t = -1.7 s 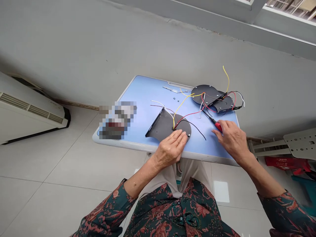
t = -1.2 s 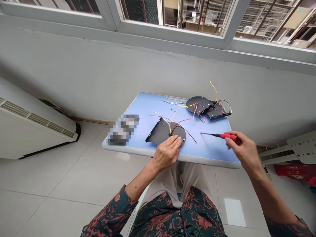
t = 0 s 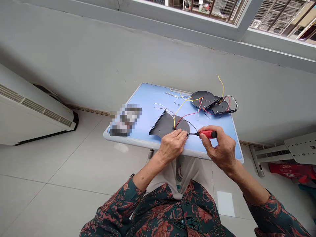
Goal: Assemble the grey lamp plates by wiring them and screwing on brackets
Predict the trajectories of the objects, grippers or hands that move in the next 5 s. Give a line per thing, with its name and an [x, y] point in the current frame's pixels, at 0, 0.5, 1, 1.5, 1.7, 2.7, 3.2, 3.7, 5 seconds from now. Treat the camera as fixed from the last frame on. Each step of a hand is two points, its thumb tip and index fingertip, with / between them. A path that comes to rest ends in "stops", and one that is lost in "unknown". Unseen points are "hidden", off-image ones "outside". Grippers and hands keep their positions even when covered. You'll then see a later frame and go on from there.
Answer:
red-handled screwdriver: [203, 134] [198, 128] [196, 122] [197, 119] [193, 117] [197, 121] [197, 121] [198, 119] [215, 123]
left hand: [186, 137]/[189, 134] [188, 135]/[187, 133] [182, 131]/[186, 132] [188, 131]/[186, 134] [190, 130]/[187, 134] [189, 132]/[190, 134] [189, 132]/[188, 135] [190, 132]/[189, 135] [158, 127]/[157, 122]
right hand: [202, 134]/[202, 132] [191, 127]/[199, 131] [189, 122]/[197, 125] [190, 119]/[197, 120] [196, 116]/[195, 110] [195, 109]/[199, 113] [197, 111]/[201, 116] [195, 112]/[201, 118] [219, 128]/[219, 127]

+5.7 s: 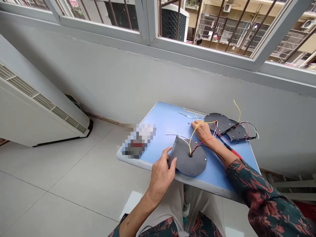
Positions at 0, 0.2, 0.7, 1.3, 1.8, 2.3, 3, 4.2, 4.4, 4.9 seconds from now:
red-handled screwdriver: [232, 151] [232, 151] [232, 151] [232, 151] [232, 151] [232, 151] [232, 151] [238, 193] [226, 190] [225, 190]
left hand: [173, 157]/[172, 149] [172, 159]/[169, 148] [189, 172]/[196, 168] [189, 171]/[195, 172] [189, 171]/[194, 175] stops
right hand: [194, 125]/[191, 127] [197, 128]/[194, 130] [199, 171]/[198, 173] [193, 172]/[193, 173] [194, 171]/[195, 174] [195, 170]/[194, 175] [193, 171]/[195, 174] [242, 194]/[241, 189] [229, 190]/[230, 190] [228, 190]/[228, 190]

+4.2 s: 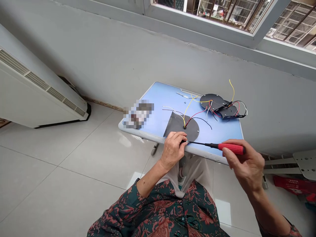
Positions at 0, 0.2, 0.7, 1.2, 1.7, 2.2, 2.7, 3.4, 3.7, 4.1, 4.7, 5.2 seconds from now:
red-handled screwdriver: [220, 146] [211, 145] [210, 145] [210, 145] [208, 141] [206, 139] [200, 133] [197, 124] [193, 124] [197, 126] [193, 125] [197, 134]
right hand: [223, 147]/[223, 145] [213, 146]/[214, 146] [213, 146]/[213, 146] [213, 146]/[214, 147] [208, 141]/[210, 142] [206, 138]/[208, 140] [197, 131]/[203, 136] [192, 118]/[203, 122] [199, 122]/[192, 118] [192, 120]/[199, 124] [191, 124]/[192, 122] [201, 133]/[206, 137]

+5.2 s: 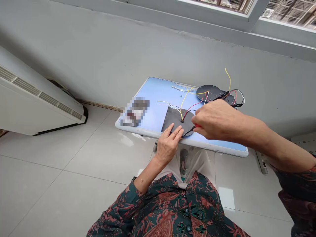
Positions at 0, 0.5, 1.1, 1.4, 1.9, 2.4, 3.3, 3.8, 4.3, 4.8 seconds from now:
red-handled screwdriver: [195, 126] [190, 126] [184, 132] [189, 128] [184, 130] [191, 129] [209, 129] [214, 114] [214, 114] [225, 124]
grey lamp plate with wires and bracket: [179, 122] [179, 121] [180, 121] [182, 121] [181, 120] [182, 120] [190, 127] [197, 121] stops
left hand: [179, 136]/[185, 129] [178, 136]/[184, 129] [181, 136]/[186, 130] [181, 136]/[187, 130] [182, 136]/[188, 129] [182, 136]/[188, 129] [185, 130]/[179, 122] [175, 99]/[176, 103] [179, 97]/[180, 98] [174, 93]/[174, 95]
right hand: [199, 124]/[203, 127] [194, 122]/[197, 126] [193, 128]/[196, 132] [195, 125]/[197, 132] [199, 123]/[200, 135] [196, 128]/[200, 131] [204, 130]/[202, 127] [210, 117]/[208, 114] [209, 116]/[207, 114] [221, 127]/[221, 127]

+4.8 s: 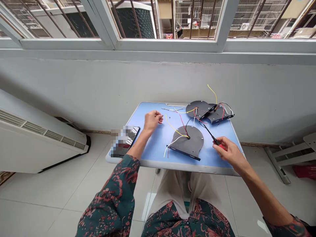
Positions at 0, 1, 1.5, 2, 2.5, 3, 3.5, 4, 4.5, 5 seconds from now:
red-handled screwdriver: [216, 142] [215, 157] [219, 161] [222, 154] [211, 147] [203, 146] [198, 146] [195, 137] [193, 138] [195, 136]
left hand: [163, 115]/[163, 117] [186, 141]/[191, 139] [188, 148]/[197, 151] [193, 144]/[199, 146] [190, 149]/[195, 152] [189, 150]/[193, 154] [186, 147]/[193, 152] [194, 151]/[193, 154] stops
right hand: [212, 145]/[213, 145] [215, 161]/[209, 157] [219, 164]/[211, 162] [224, 158]/[217, 158] [219, 147]/[222, 153] [212, 145]/[213, 149] [204, 145]/[206, 148] [201, 137]/[197, 139] [194, 134]/[192, 136] [199, 132]/[196, 134]

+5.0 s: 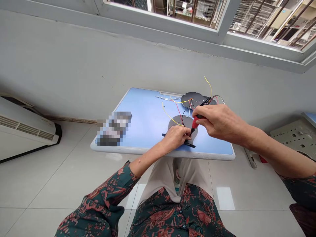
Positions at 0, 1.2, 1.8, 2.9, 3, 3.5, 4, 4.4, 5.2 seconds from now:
red-handled screwdriver: [195, 123] [202, 126] [220, 127] [189, 120] [189, 120] [200, 125] [199, 135] [198, 135] [196, 136]
left hand: [187, 137]/[189, 140] [185, 140]/[180, 145] [165, 107]/[166, 108] [173, 135]/[177, 140] [173, 135]/[177, 141] [174, 137]/[178, 140] [172, 136]/[177, 140] [173, 136]/[178, 140] [173, 138]/[177, 139]
right hand: [199, 119]/[196, 121] [200, 123]/[207, 128] [223, 124]/[223, 126] [190, 119]/[192, 119] [190, 119]/[192, 120] [203, 123]/[203, 124] [202, 133]/[203, 134] [201, 134]/[202, 134] [199, 134]/[199, 134]

